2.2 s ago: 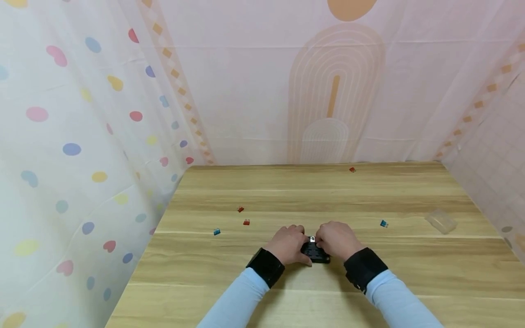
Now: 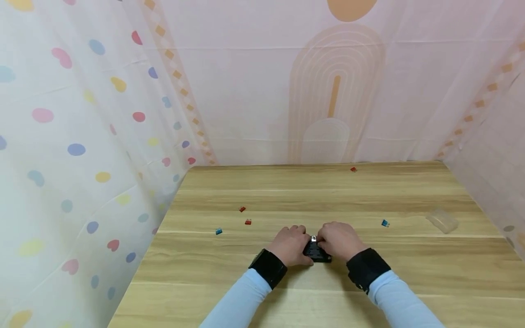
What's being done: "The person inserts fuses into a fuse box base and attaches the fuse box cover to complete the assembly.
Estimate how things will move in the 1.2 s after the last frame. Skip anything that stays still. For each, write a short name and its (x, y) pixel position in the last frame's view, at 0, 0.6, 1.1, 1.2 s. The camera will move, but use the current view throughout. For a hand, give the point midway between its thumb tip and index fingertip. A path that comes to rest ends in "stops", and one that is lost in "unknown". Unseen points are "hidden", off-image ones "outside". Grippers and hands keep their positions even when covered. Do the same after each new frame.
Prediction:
right hand: (308, 245) (309, 244) (318, 234) (321, 234)

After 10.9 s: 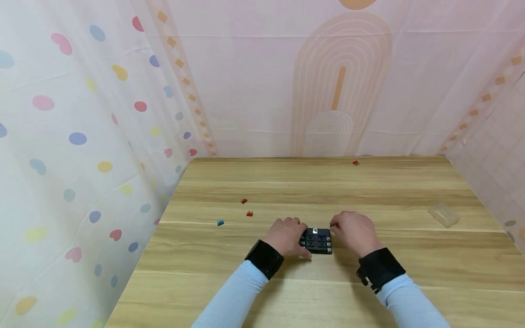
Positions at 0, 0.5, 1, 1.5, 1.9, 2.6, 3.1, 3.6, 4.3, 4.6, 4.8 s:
right hand: (319, 227) (313, 232) (310, 238) stops

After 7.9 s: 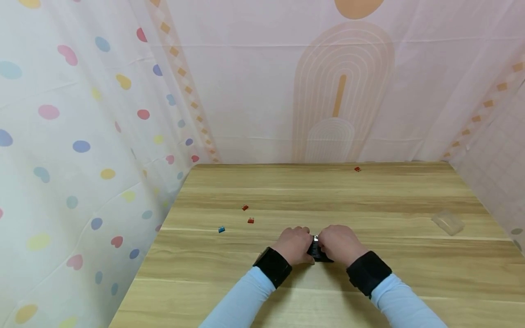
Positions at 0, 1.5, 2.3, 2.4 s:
right hand: (312, 246) (310, 248) (318, 233) (320, 229)

